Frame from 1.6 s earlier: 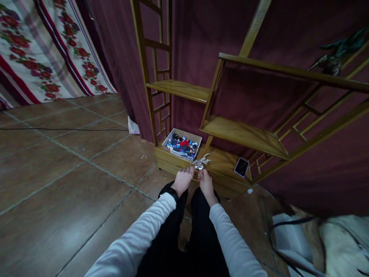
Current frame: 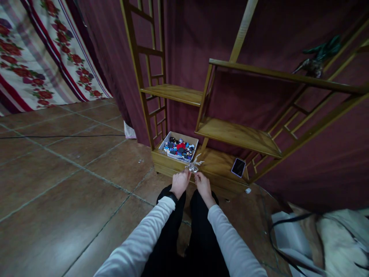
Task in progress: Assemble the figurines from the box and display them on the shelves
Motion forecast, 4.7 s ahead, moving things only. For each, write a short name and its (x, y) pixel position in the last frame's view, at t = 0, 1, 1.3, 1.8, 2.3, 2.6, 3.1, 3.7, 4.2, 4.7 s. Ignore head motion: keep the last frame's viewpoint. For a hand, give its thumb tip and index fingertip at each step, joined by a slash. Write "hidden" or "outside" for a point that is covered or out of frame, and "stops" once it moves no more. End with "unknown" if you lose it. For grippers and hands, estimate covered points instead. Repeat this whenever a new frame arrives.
clear deer figurine: (193, 167) (196, 171) (195, 170) (196, 167) (199, 157) (202, 145) (208, 138) (202, 117) (210, 111) (215, 112)
left hand: (191, 173)/(188, 173) (188, 179)/(189, 178) (190, 177)/(189, 177) (193, 174)/(191, 174) (197, 166)/(196, 165) (200, 159)/(199, 157) (201, 155)/(200, 150) (200, 127)/(203, 131) (205, 128)/(204, 129) (208, 130)/(207, 132)
right hand: (196, 176)/(194, 177) (198, 178)/(195, 178) (198, 177)/(195, 179) (200, 177)/(197, 175) (208, 169)/(204, 163) (213, 160)/(210, 152) (215, 153)/(211, 149) (212, 138)/(206, 130) (227, 129)/(220, 124) (220, 126)/(216, 124)

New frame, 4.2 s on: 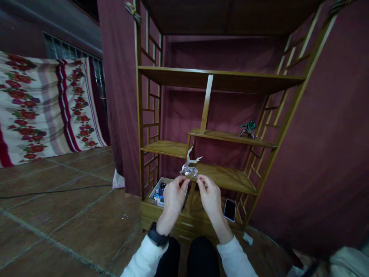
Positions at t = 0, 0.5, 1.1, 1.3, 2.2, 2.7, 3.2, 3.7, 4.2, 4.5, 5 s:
clear deer figurine: (190, 169) (194, 168) (197, 178) (197, 180) (190, 178) (190, 177) (191, 185) (188, 210) (189, 217) stops
left hand: (188, 181)/(188, 181) (190, 182)/(190, 182) (188, 189)/(190, 188) (188, 191)/(189, 191) (188, 187)/(189, 187) (188, 187)/(188, 187) (187, 196)/(187, 196) (184, 221)/(183, 220) (182, 229)/(184, 225) stops
right hand: (200, 181)/(197, 177) (198, 177)/(196, 175) (191, 185)/(192, 184) (190, 189)/(191, 187) (196, 192)/(195, 187) (199, 188)/(198, 184) (196, 195)/(196, 197) (193, 221)/(191, 224) (191, 227)/(190, 229) stops

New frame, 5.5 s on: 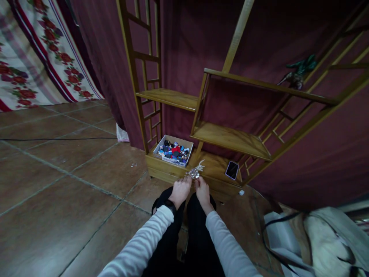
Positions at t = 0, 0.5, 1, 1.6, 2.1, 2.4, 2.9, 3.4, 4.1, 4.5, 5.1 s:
clear deer figurine: (194, 172) (193, 165) (197, 146) (259, 76) (274, 38) (263, 50) (252, 58) stops
left hand: (189, 182)/(189, 181) (189, 171)/(188, 171) (196, 154)/(195, 154) (253, 93)/(249, 91) (271, 51)/(265, 49) (260, 61)/(256, 58) (250, 68)/(247, 65) (248, 71)/(244, 69) (247, 70)/(244, 68) stops
right hand: (197, 181)/(194, 180) (199, 175)/(197, 171) (207, 160)/(202, 156) (274, 95)/(268, 90) (281, 55)/(278, 55) (268, 64)/(267, 62) (257, 70)/(257, 67) (256, 73)/(255, 71) (254, 77)/(253, 75) stops

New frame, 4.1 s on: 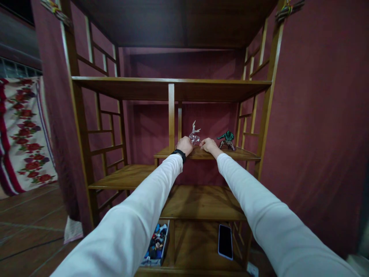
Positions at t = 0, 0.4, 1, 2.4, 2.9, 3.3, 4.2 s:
left hand: (193, 147)/(191, 146) (191, 146)/(190, 145) (193, 147)/(191, 144) (191, 146)/(190, 145) (194, 149)/(194, 149) (176, 250)/(181, 250) (127, 259)/(128, 258)
right hand: (202, 149)/(200, 147) (202, 149)/(201, 148) (201, 148)/(202, 148) (202, 148)/(202, 146) (209, 142)/(203, 140) (193, 217)/(186, 219) (159, 274)/outside

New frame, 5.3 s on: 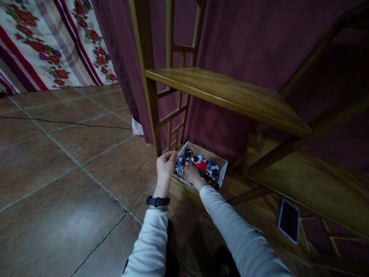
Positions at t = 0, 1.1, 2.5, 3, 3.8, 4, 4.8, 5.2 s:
white figurine head: hidden (216, 185) (220, 179) (220, 176) stops
blue figurine body: hidden hidden (204, 172) (211, 179) (215, 178) (215, 178) (214, 179) (214, 181)
left hand: (176, 153)/(177, 153) (188, 172)/(190, 168) (204, 177)/(204, 173) (213, 183)/(216, 174) (216, 178)/(215, 176) (215, 177)/(213, 176) stops
right hand: (182, 174)/(181, 171) (213, 188)/(212, 184) (220, 180)/(220, 178) (221, 178)/(219, 174) (222, 176)/(220, 172) (221, 177)/(220, 172) (218, 178)/(218, 172) (218, 177)/(218, 172)

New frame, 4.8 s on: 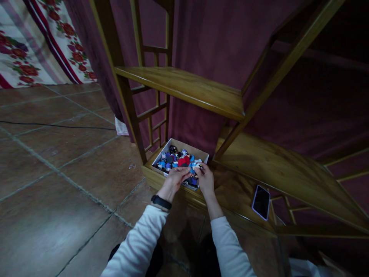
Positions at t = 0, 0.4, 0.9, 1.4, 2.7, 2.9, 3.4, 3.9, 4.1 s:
white figurine head: (197, 167) (198, 167) (196, 169) (193, 170) (209, 245) (206, 244) (207, 232) (205, 232) (205, 235)
blue figurine body: (192, 170) (191, 171) (189, 173) (188, 174) (207, 258) (205, 257) (206, 242) (202, 242) (199, 237)
left hand: (192, 168)/(190, 169) (193, 168)/(191, 170) (190, 169)/(188, 171) (188, 168)/(185, 172) (209, 255)/(207, 242) (208, 253)/(204, 243) (203, 236)/(204, 231) (204, 233)/(202, 227) (206, 243)/(205, 233)
right hand: (196, 169)/(196, 164) (196, 168)/(197, 164) (194, 171)/(194, 165) (191, 172)/(191, 166) (215, 258)/(214, 244) (213, 254)/(212, 243) (215, 244)/(214, 234) (211, 241)/(210, 232) (211, 243)/(210, 232)

